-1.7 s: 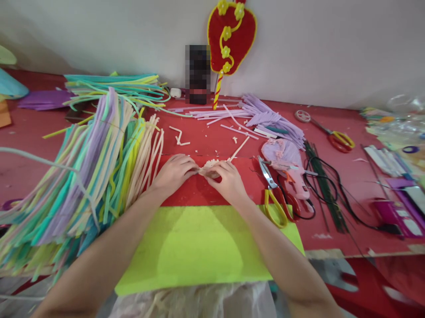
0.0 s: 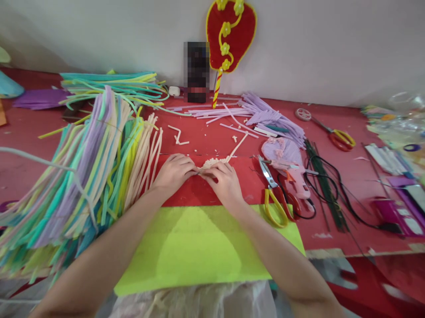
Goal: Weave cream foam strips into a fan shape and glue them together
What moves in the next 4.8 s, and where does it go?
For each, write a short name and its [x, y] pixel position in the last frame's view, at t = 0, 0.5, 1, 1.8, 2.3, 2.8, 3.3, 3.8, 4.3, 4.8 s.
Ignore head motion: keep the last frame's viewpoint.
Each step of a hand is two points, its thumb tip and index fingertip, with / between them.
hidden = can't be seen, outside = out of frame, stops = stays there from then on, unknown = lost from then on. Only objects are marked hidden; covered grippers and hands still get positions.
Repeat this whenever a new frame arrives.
cream fan-shaped piece of strips: [211, 164] [210, 164] [210, 164] [210, 164] [209, 165] [209, 165] [212, 167] [217, 166] [219, 162] [217, 153]
left hand: [198, 171]/[198, 171] [198, 172]/[198, 172] [197, 169]/[200, 166] [193, 169]/[193, 168] [191, 169]/[191, 168] [191, 169]/[191, 169] [199, 171]/[194, 166] [208, 176]/[204, 167] [206, 174]/[206, 167] [200, 156]/[193, 141]
right hand: [204, 175]/[202, 174] [205, 175]/[203, 175] [207, 174]/[205, 171] [206, 174]/[204, 172] [205, 175]/[203, 174] [205, 175]/[203, 174] [234, 159]/[229, 162] [234, 152]/[233, 155] [232, 153]/[237, 148] [233, 150]/[236, 149]

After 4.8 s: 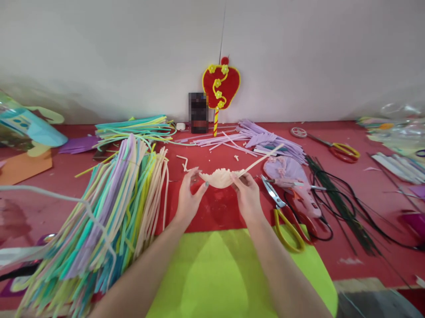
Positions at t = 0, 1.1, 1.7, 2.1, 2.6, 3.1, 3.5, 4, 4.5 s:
cream fan-shaped piece of strips: [220, 178] [217, 174] [213, 176] [210, 178] [208, 179] [214, 174] stops
left hand: [205, 182]/[198, 169] [216, 193]/[217, 197] [206, 182]/[205, 185] [206, 183]/[205, 179] [207, 183]/[205, 182] [208, 183]/[208, 184] [211, 187]/[212, 186] [212, 188]/[213, 187] [213, 188]/[213, 190]
right hand: [234, 175]/[237, 174] [233, 175]/[236, 174] [230, 176]/[226, 175] [225, 178]/[222, 181] [230, 175]/[227, 177] [229, 176]/[226, 175] [219, 181]/[218, 178] stops

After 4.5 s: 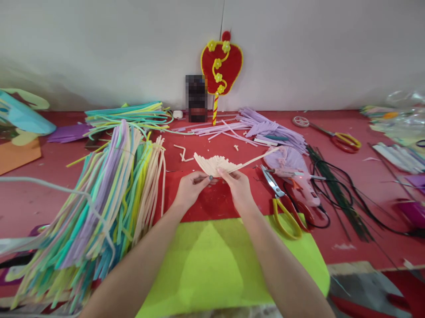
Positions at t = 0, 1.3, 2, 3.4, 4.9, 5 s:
cream fan-shaped piece of strips: [214, 166] [212, 167] [209, 168] [204, 173] [193, 168] [189, 161]
left hand: [213, 178]/[212, 179] [213, 178]/[212, 177] [209, 175]/[209, 175] [213, 177]/[212, 176] [206, 170]/[207, 166] [203, 164]/[206, 161]
right hand: [220, 169]/[218, 168] [217, 171]/[217, 169] [228, 164]/[225, 168] [236, 162]/[229, 169] [287, 212]/[295, 201] [290, 212]/[295, 198]

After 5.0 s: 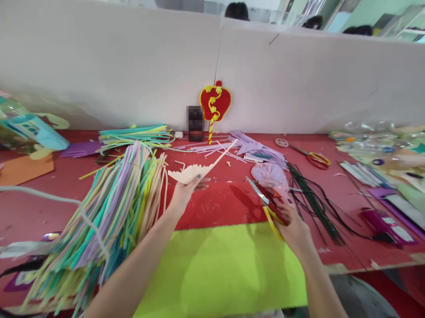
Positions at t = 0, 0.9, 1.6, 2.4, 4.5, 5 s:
cream fan-shaped piece of strips: [191, 174] [189, 157] [177, 152] [196, 160] stops
scissors with yellow and red handles: [267, 204] [306, 207] [229, 185] [230, 185] hidden [230, 188]
left hand: [202, 176]/[204, 175] [201, 161]/[202, 165] [188, 154]/[191, 155] [207, 164]/[208, 168] [212, 169]/[210, 170] [212, 170]/[209, 172]
right hand: [274, 218]/[279, 207] [306, 216]/[296, 203] [227, 189]/[222, 184] [225, 190]/[222, 187] unknown

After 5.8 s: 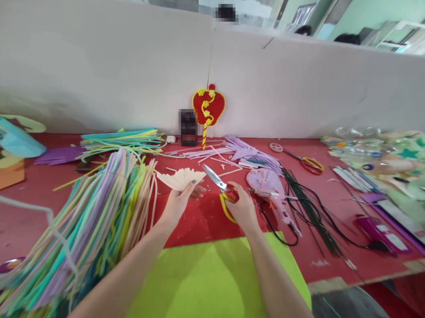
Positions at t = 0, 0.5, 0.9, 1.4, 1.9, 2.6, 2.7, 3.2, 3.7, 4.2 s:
cream fan-shaped piece of strips: [181, 179] [178, 191] [178, 191] [187, 197] [198, 207] [200, 204] [199, 202] stops
scissors with yellow and red handles: [222, 188] [208, 171] [207, 170] [212, 169] stops
short cream strip: hidden hidden hidden hidden hidden [219, 200] [215, 202] [206, 208] [204, 211] [203, 215]
left hand: [197, 182]/[201, 186] [196, 193]/[201, 192] [194, 192]/[200, 191] [197, 195]/[209, 198] [196, 218]/[200, 212] [197, 211]/[200, 205] [195, 212]/[199, 209] [197, 214]/[201, 212] [199, 216]/[201, 214] [199, 218]/[203, 219]
right hand: [227, 197]/[229, 184] [215, 172]/[209, 164] [219, 172]/[216, 170] [224, 178]/[221, 178] [226, 179]/[222, 179] [219, 202]/[222, 202] [215, 204]/[218, 202] [211, 209]/[208, 209] [209, 207]/[206, 209] [207, 215]/[204, 217]

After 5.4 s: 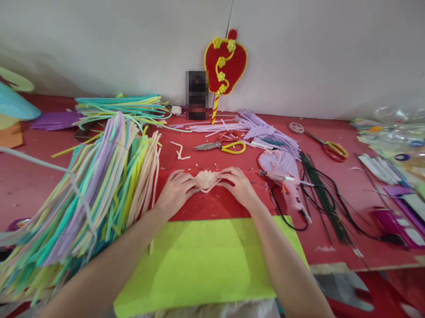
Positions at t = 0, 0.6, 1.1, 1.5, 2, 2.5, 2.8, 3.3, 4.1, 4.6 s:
short cream strip: [207, 191] [206, 192] [208, 192] [215, 192] [214, 189] [213, 187] [213, 188] [215, 191] [219, 179] [228, 172]
left hand: [199, 188]/[200, 186] [180, 174]/[185, 169] [202, 192]/[203, 190] [205, 194]/[205, 194] [205, 194]/[206, 194] [202, 191]/[205, 190] [203, 192]/[206, 191] [207, 200]/[212, 201] [199, 177]/[198, 176] [198, 179]/[196, 173]
right hand: [220, 183]/[216, 178] [226, 181]/[223, 178] [223, 183]/[220, 181] [219, 186]/[217, 192] [213, 188]/[212, 192] [214, 185]/[214, 188] [215, 185]/[215, 189] [213, 189]/[213, 193] [227, 172]/[223, 175] [234, 168]/[230, 168]

